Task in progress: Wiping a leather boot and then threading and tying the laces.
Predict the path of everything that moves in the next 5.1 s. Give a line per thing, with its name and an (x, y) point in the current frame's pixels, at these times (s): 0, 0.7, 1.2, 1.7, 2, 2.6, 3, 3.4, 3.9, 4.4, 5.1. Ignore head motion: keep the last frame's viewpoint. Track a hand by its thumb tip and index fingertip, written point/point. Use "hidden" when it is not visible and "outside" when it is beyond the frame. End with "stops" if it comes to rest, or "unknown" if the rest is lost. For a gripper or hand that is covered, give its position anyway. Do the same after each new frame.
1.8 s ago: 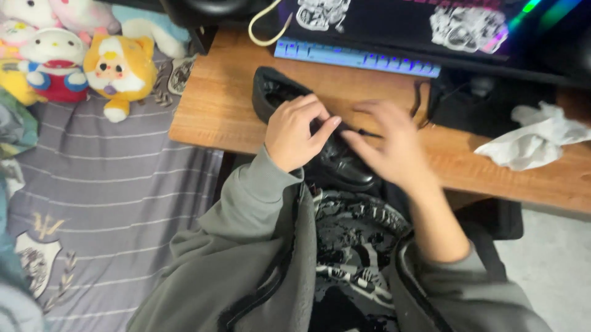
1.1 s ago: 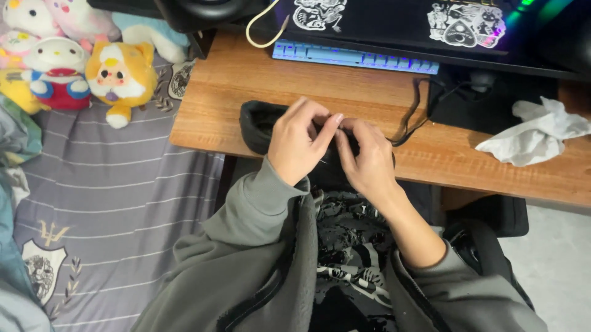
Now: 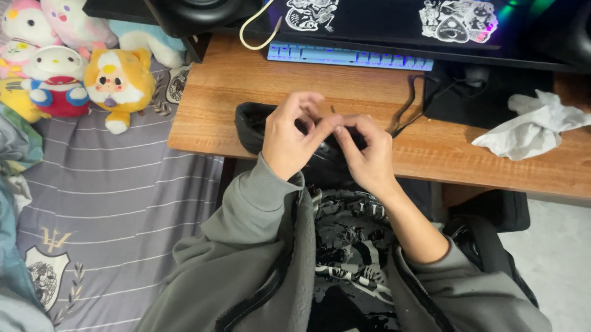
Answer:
black shoelace: (356, 127) (329, 115) (332, 113) (323, 107) (333, 109) (332, 110) (323, 109) (333, 111) (332, 109) (321, 110) (321, 109)
left hand: (341, 117)/(319, 98) (328, 109)/(322, 114) (337, 118)/(329, 121) (328, 102)/(322, 103) (337, 117)/(333, 116) (345, 121)/(340, 109) (325, 103)/(329, 99) (339, 120)/(334, 120) (344, 123)/(339, 104) (315, 94)/(321, 90) (323, 100)/(326, 100)
right hand: (339, 127)/(334, 127) (330, 135)/(335, 124) (336, 128)/(333, 128) (337, 128)/(338, 128) (340, 126)/(339, 126) (340, 128)/(339, 127) (336, 131)/(337, 125) (342, 126)/(341, 126) (340, 130)/(341, 129) (332, 133)/(336, 126) (335, 132)/(336, 127)

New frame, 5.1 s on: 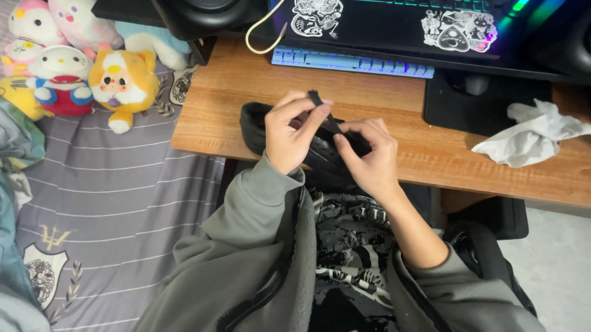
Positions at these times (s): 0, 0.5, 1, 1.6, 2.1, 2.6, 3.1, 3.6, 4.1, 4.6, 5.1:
black shoelace: (325, 113) (334, 114) (332, 111) (334, 109) (332, 106) (338, 117) (332, 122) (331, 120) (332, 123) (334, 125) (331, 121)
left hand: (327, 103)/(330, 103) (344, 123)/(344, 122) (344, 122)/(336, 121) (347, 125)/(335, 118) (337, 110)/(336, 109) (342, 122)/(337, 123) (325, 127)/(324, 127) (326, 123)/(316, 129) (325, 130)/(314, 133) (323, 132)/(313, 134) (323, 125)/(311, 127)
right hand: (338, 135)/(340, 131) (343, 131)/(342, 129) (342, 132)/(342, 131) (343, 133)/(343, 132) (342, 133)/(344, 129) (369, 128)/(358, 121) (345, 155)/(348, 148) (348, 150)/(344, 149) (344, 148)/(342, 150) (347, 145)/(350, 146) (345, 151)/(340, 143)

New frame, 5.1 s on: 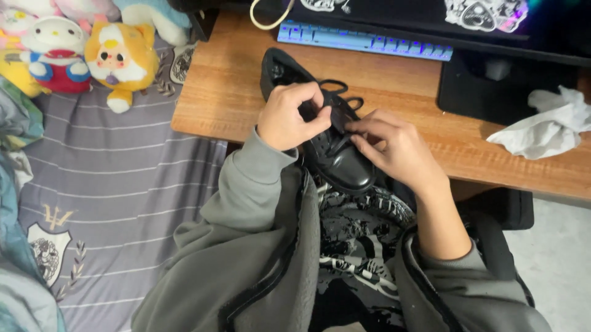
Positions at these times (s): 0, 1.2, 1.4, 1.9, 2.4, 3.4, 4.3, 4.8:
black shoelace: (341, 105) (340, 98) (342, 97) (362, 97) (381, 130) (440, 169) (423, 148) (375, 136)
left hand: (332, 110)/(319, 112) (325, 94)/(328, 102) (323, 102)/(323, 108) (329, 100)/(329, 106) (370, 155)/(377, 158) (341, 128)/(315, 128) (338, 136)/(324, 133) (341, 138)/(325, 133)
right hand: (355, 138)/(350, 129) (346, 145)/(346, 146) (332, 137)/(336, 120) (462, 63)/(440, 91) (412, 122)/(440, 75) (575, 127)/(510, 115) (395, 123)/(400, 110) (352, 129)/(356, 117)

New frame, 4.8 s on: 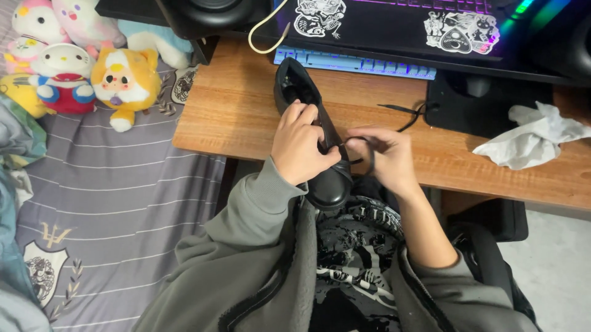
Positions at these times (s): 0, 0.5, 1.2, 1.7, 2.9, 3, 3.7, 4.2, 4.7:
black shoelace: (366, 149) (361, 147) (369, 148) (397, 158) (367, 145) (368, 146) (353, 140) (300, 114) (303, 129)
left hand: (334, 152)/(319, 147) (331, 141)/(318, 141) (328, 138)/(317, 140) (330, 134)/(318, 140) (325, 136)/(319, 137) (320, 138)/(317, 137) (317, 138)/(311, 141) (234, 76)/(240, 77) (241, 72)/(235, 57)
right hand: (344, 143)/(347, 132) (337, 151)/(338, 139) (340, 152)/(343, 147) (469, 75)/(465, 83) (334, 139)/(332, 136) (332, 139)/(331, 136) (329, 140)/(321, 122) (336, 139)/(327, 130) (332, 139)/(327, 129)

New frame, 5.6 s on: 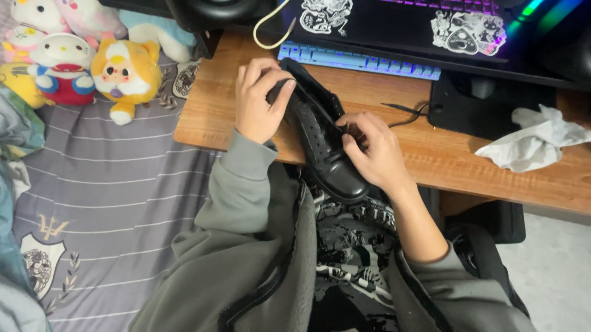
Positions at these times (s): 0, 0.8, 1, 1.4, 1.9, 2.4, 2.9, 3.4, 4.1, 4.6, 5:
black shoelace: (317, 106) (350, 144) (351, 144) (382, 143) (442, 165) (425, 170) (424, 175) (435, 163) (392, 151) (366, 150) (368, 145)
left hand: (291, 80)/(291, 79) (334, 136)/(326, 134) (333, 129)/(326, 131) (327, 113)/(321, 118) (320, 143)/(323, 136) (326, 156)/(317, 149) (329, 159)/(323, 151) (351, 149)/(347, 147) (341, 145)/(338, 139) (337, 151)/(337, 139) (343, 163)/(337, 141)
right hand: (348, 137)/(339, 126) (360, 142)/(361, 139) (373, 139)/(373, 142) (442, 138)/(440, 158) (552, 198)/(565, 175) (549, 125)/(554, 99) (487, 117)/(499, 96) (476, 142)/(468, 136) (392, 143)/(388, 130) (368, 154)/(374, 146) (377, 145)/(386, 143)

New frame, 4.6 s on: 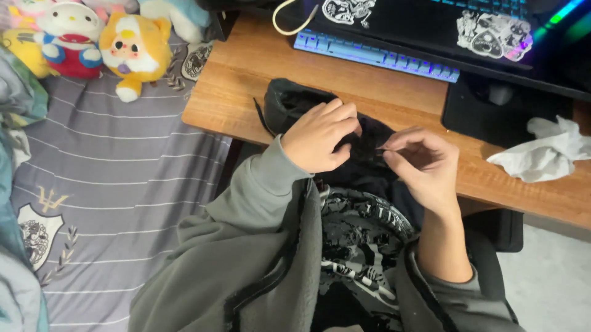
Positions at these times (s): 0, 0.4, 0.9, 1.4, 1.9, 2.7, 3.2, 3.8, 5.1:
black shoelace: (379, 149) (381, 144) (374, 142) (370, 142) (369, 147) (362, 146) (353, 140) stops
left hand: (348, 147)/(349, 136) (353, 161)/(349, 138) (353, 165)/(348, 140) (358, 145)/(352, 137) (353, 147)/(354, 141) (352, 148)/(353, 146) (346, 145)/(351, 150) (348, 155)/(350, 157) (348, 147)/(359, 145)
right hand: (381, 153)/(388, 146) (390, 145)/(400, 144) (386, 144)/(396, 144) (382, 146)/(391, 147) (385, 157)/(382, 142) (384, 133)/(386, 129) (364, 148)/(356, 144) (362, 148)/(354, 143) (358, 143)/(360, 139)

